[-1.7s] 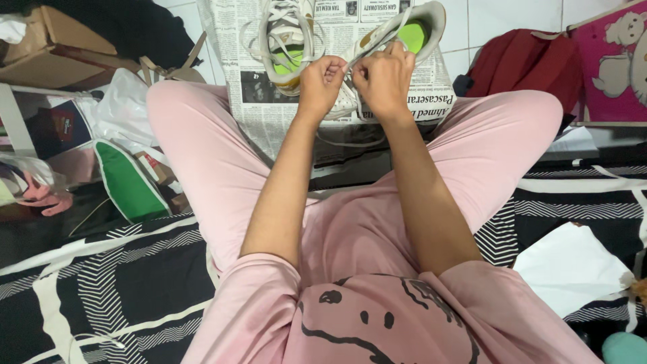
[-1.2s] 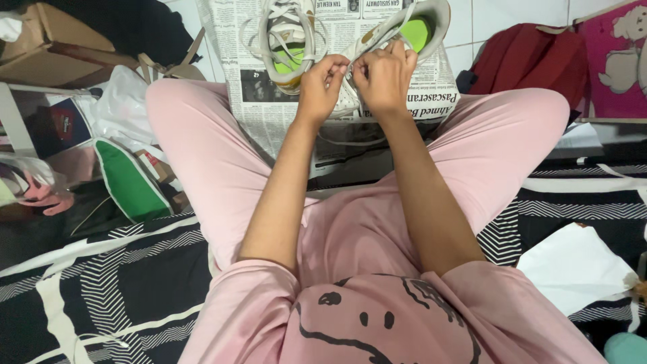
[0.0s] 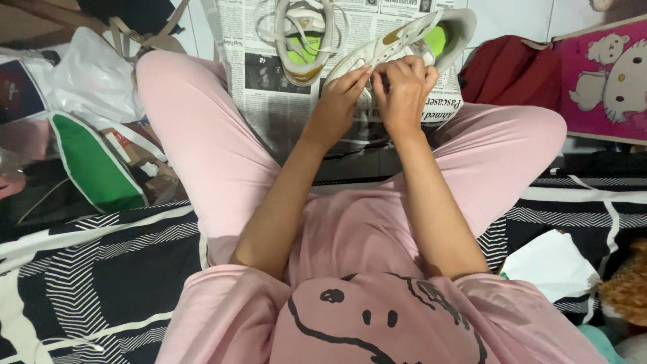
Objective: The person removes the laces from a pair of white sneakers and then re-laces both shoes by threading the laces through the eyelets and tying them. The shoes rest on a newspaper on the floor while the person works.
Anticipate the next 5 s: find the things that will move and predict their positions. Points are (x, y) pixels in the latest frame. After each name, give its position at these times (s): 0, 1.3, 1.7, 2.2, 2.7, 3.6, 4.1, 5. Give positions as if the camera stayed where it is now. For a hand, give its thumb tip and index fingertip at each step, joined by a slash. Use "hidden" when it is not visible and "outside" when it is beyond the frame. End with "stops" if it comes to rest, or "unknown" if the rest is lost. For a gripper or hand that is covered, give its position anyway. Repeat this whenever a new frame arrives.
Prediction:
left hand: (352, 99)/(371, 71) (351, 74)/(355, 64) (358, 69)/(360, 63) (360, 65)/(356, 61) (362, 66)/(359, 62) (362, 64)/(358, 59) (361, 67)/(360, 64) (354, 73)/(357, 65)

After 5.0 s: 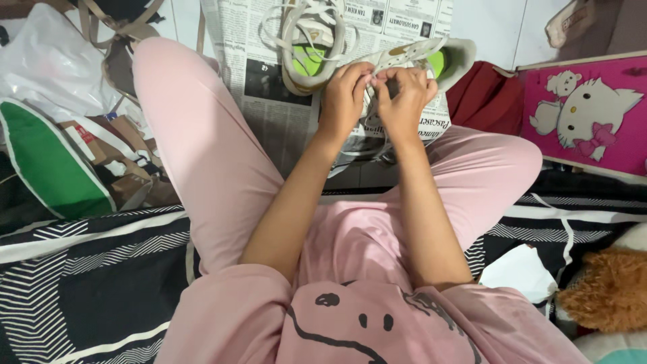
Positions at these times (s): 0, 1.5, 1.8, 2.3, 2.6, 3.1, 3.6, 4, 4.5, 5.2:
white sneaker with green insole: (400, 63) (398, 60) (398, 60) (406, 76) (398, 83) (388, 62) (420, 46) (462, 42) (383, 68) (385, 59)
white shoelace: (371, 91) (370, 91) (369, 87) (377, 93) (391, 52) (394, 17) (392, 45) (417, 19) (361, 88) (355, 73)
left hand: (365, 78)/(369, 70) (368, 73)/(365, 71) (367, 70)/(364, 66) (357, 55)/(362, 45) outside outside (324, 94)/(309, 78) (374, 66)/(366, 54) (330, 93)/(356, 74) (358, 61)/(349, 58)
right hand: (376, 82)/(383, 81) (379, 74)/(384, 79) (383, 74)/(383, 82) (400, 96)/(418, 82) (419, 90)/(426, 82) (386, 97)/(400, 65) (437, 68)/(455, 53) (475, 69)/(498, 59) (406, 78)/(401, 74) (412, 64)/(408, 61)

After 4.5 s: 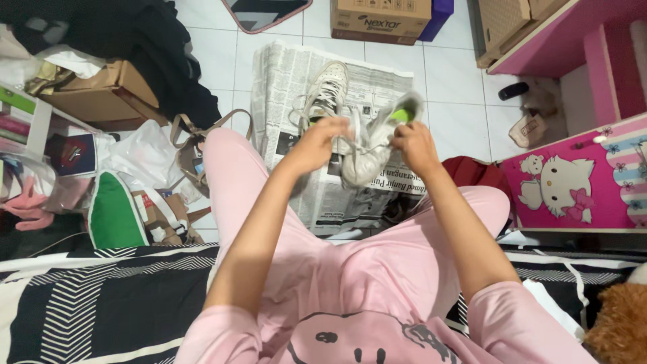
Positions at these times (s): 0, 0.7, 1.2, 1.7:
white sneaker with green insole: (378, 140) (379, 134) (381, 127) (383, 122)
white shoelace: (358, 138) (363, 155) (367, 150) (346, 143)
left hand: (338, 143)/(353, 129) (365, 146)/(359, 146) (358, 138)/(360, 144) (278, 166)/(279, 175)
right hand: (395, 144)/(391, 142) (398, 136)/(395, 134) (405, 140)/(387, 125) (399, 141)/(386, 130)

